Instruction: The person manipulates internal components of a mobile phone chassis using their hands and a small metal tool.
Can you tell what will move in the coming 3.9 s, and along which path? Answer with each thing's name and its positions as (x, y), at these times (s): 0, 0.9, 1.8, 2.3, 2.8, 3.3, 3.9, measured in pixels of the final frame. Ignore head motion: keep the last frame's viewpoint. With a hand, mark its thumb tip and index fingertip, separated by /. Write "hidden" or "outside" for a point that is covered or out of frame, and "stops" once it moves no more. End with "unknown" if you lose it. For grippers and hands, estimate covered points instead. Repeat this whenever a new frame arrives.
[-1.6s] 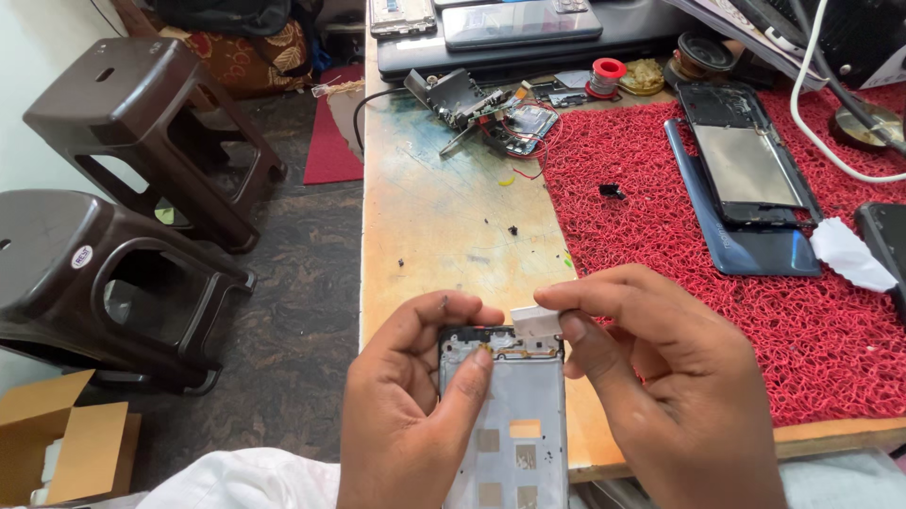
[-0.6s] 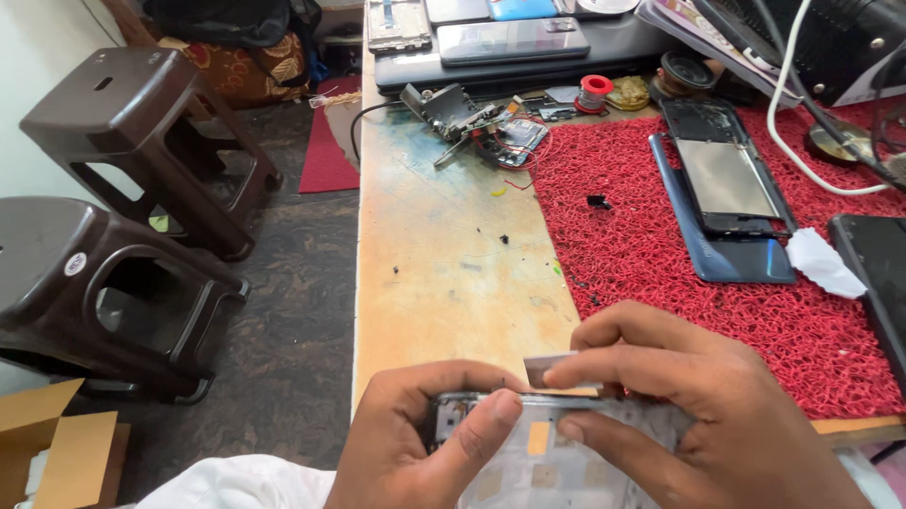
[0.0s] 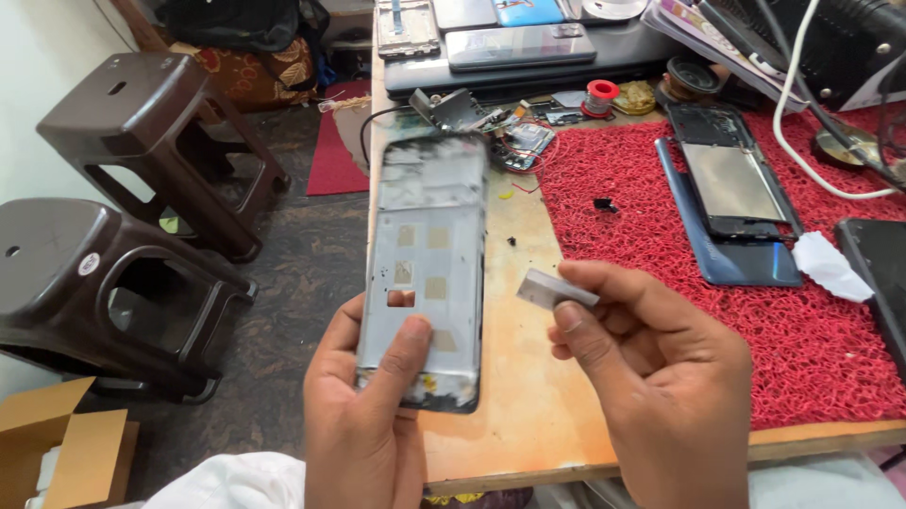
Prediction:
grey phone chassis: (425, 274) (362, 305) (356, 306) (354, 304) (356, 299) (350, 293) (368, 292)
small metal blade: (555, 291) (510, 334) (489, 346) (491, 343) (482, 345) (485, 352) (492, 352)
left hand: (416, 325)/(406, 294) (419, 336)/(394, 286) (404, 322)/(401, 298) (428, 322)/(397, 288) (432, 335)/(401, 311) (444, 351)/(394, 301) (452, 351)/(438, 305)
right hand: (566, 312)/(570, 268) (519, 356)/(522, 319) (499, 368)/(499, 332) (498, 365)/(503, 332) (494, 369)/(500, 341) (502, 370)/(504, 348) (520, 361)/(516, 338)

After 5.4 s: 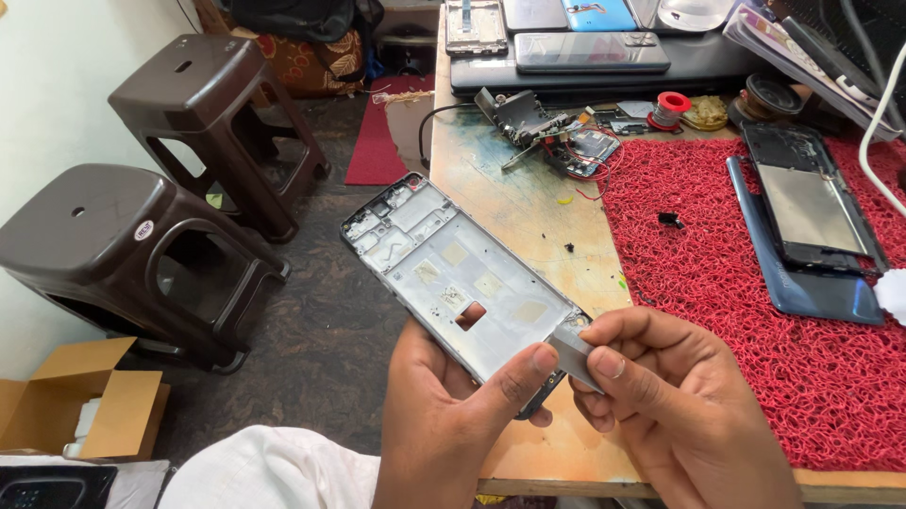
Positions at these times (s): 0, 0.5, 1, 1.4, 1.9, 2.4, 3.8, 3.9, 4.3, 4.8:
grey phone chassis: (466, 293) (505, 287) (505, 287) (506, 296) (517, 297) (506, 293) (511, 292) (511, 292) (507, 294) (515, 298)
small metal blade: (575, 353) (578, 329) (578, 333) (584, 336) (601, 318) (586, 347) (568, 346) (564, 352) (608, 327) (612, 335)
left hand: (540, 350)/(495, 295) (546, 381)/(558, 395) (555, 363)/(543, 332) (563, 363)/(552, 344) (565, 353)/(553, 341) (551, 350)/(547, 337) (537, 343)/(530, 340) (538, 342)/(531, 336) (549, 346)/(536, 340) (544, 334)/(531, 329)
right hand: (609, 362)/(587, 341) (592, 338)/(588, 323) (592, 340)/(589, 323) (593, 338)/(597, 320) (617, 329)/(624, 296) (591, 370)/(587, 328) (573, 357)/(573, 335) (566, 363)/(568, 338) (623, 340)/(623, 319) (630, 348)/(626, 328)

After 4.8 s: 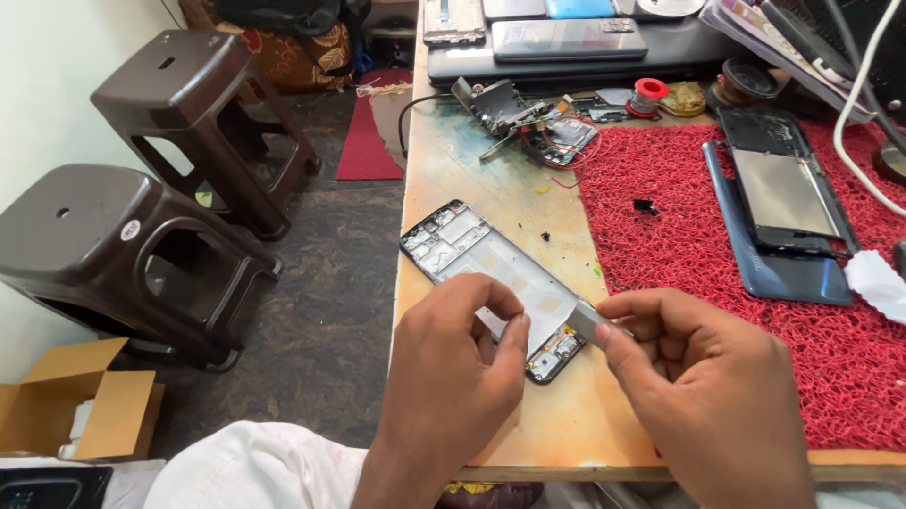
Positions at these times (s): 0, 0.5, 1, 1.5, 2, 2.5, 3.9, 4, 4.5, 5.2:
small metal blade: (590, 322) (608, 315) (605, 311) (604, 312) (602, 311) (599, 319) (581, 327) stops
left hand: (522, 322)/(509, 317) (523, 305)/(512, 317) (522, 299)/(505, 315) (570, 345)/(555, 340) (562, 332)/(544, 336) (533, 324)/(538, 307) (532, 344)/(537, 274) (534, 344)/(537, 276) (535, 344)/(546, 290) (534, 343)/(546, 295)
right hand: (607, 335)/(605, 315) (621, 322)/(621, 316) (620, 321)/(618, 307) (621, 320)/(616, 305) (617, 318)/(615, 304) (615, 324)/(613, 302) (595, 334)/(596, 314) stops

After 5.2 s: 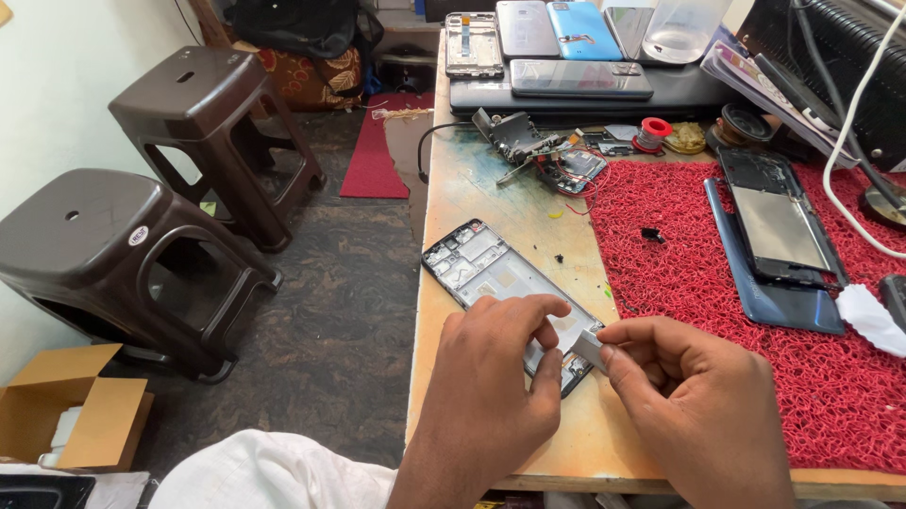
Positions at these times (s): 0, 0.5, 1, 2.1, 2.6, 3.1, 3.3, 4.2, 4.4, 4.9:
grey phone chassis: (511, 297) (508, 301) (505, 303) (505, 305) (510, 313) (512, 312) (508, 308) (507, 309) (504, 307) (494, 304)
left hand: (552, 361)/(564, 315) (557, 365)/(564, 302) (561, 359)/(568, 311) (543, 343)/(538, 327) (529, 318)/(528, 308) (520, 365)/(546, 343) (534, 361)/(539, 343) (541, 390)/(564, 367) (530, 407)/(550, 350) (551, 394)/(544, 337)
right hand: (608, 359)/(607, 341) (598, 355)/(595, 339) (596, 360)/(594, 341) (596, 362)/(592, 341) (592, 352)/(594, 342) (590, 361)/(588, 335) (588, 362)/(586, 338) (612, 345)/(608, 325) (613, 351)/(608, 331) (603, 341)/(610, 327)

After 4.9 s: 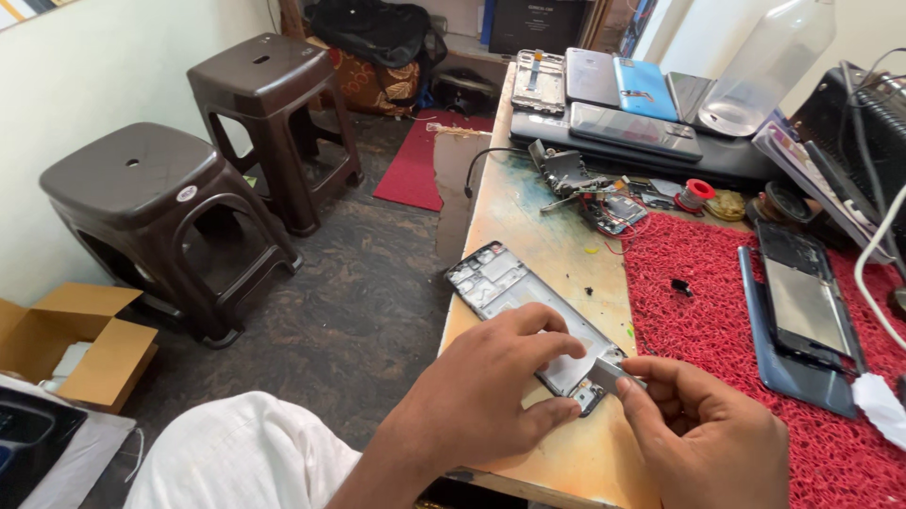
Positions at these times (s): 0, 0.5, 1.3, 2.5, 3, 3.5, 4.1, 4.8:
grey phone chassis: (535, 322) (531, 322) (530, 323) (539, 320) (539, 324) (546, 325) (552, 335) (553, 338)
small metal blade: (612, 376) (608, 374) (608, 377) (614, 376) (615, 377) (610, 384) (642, 360) (637, 360)
left hand: (577, 417)/(577, 362) (580, 415)/(571, 367) (578, 415)/(569, 369) (581, 369)/(571, 367) (576, 363)/(565, 362) (574, 359)/(565, 356) (576, 399)/(566, 380) (533, 337)/(535, 315)
right hand: (626, 380)/(634, 369) (618, 381)/(631, 365) (622, 376)/(631, 367) (627, 384)/(634, 354) (630, 390)/(625, 366) (621, 389)/(617, 367) (669, 377)/(656, 355) (663, 375)/(652, 354)

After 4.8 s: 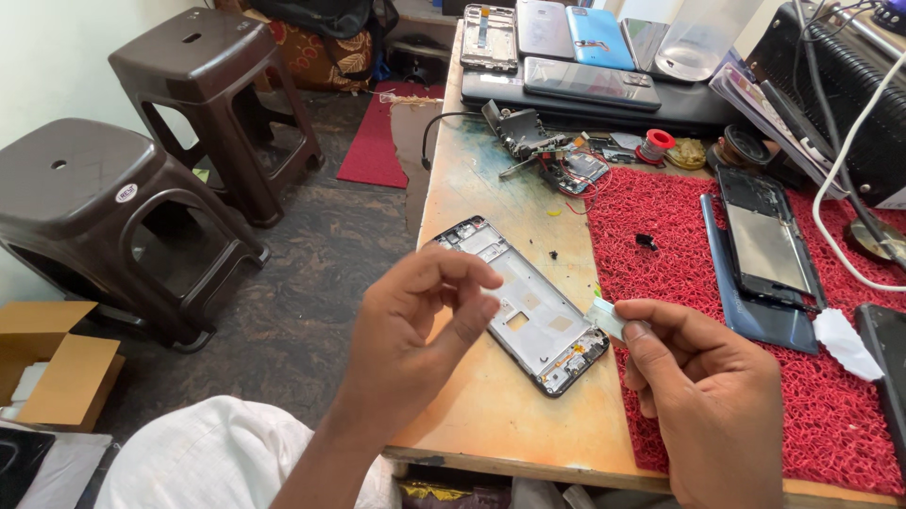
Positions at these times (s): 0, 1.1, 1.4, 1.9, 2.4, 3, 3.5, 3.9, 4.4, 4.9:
grey phone chassis: (515, 304) (496, 297) (477, 305) (561, 387) (563, 391) (559, 392) (539, 401) (539, 401) (533, 399) (531, 405)
small metal blade: (607, 318) (650, 300) (653, 299) (631, 313) (603, 320) (598, 320) (579, 337) (586, 342) (578, 333) (578, 339)
left hand: (495, 305)/(495, 282) (494, 321)/(520, 306) (531, 266)/(524, 263) (559, 349)/(558, 292) (552, 351)/(547, 301) (544, 356)/(543, 304) (535, 369)/(550, 326) (538, 377)/(560, 331) (526, 369)/(545, 321) (527, 369)/(539, 321)
right hand: (633, 330)/(622, 310) (671, 317)/(671, 290) (662, 329)/(671, 301) (637, 331)/(653, 298) (612, 330)/(619, 311) (606, 328)/(621, 307) (595, 346)/(604, 320) (603, 355)/(605, 329) (591, 350)/(603, 321) (595, 358)/(597, 327)

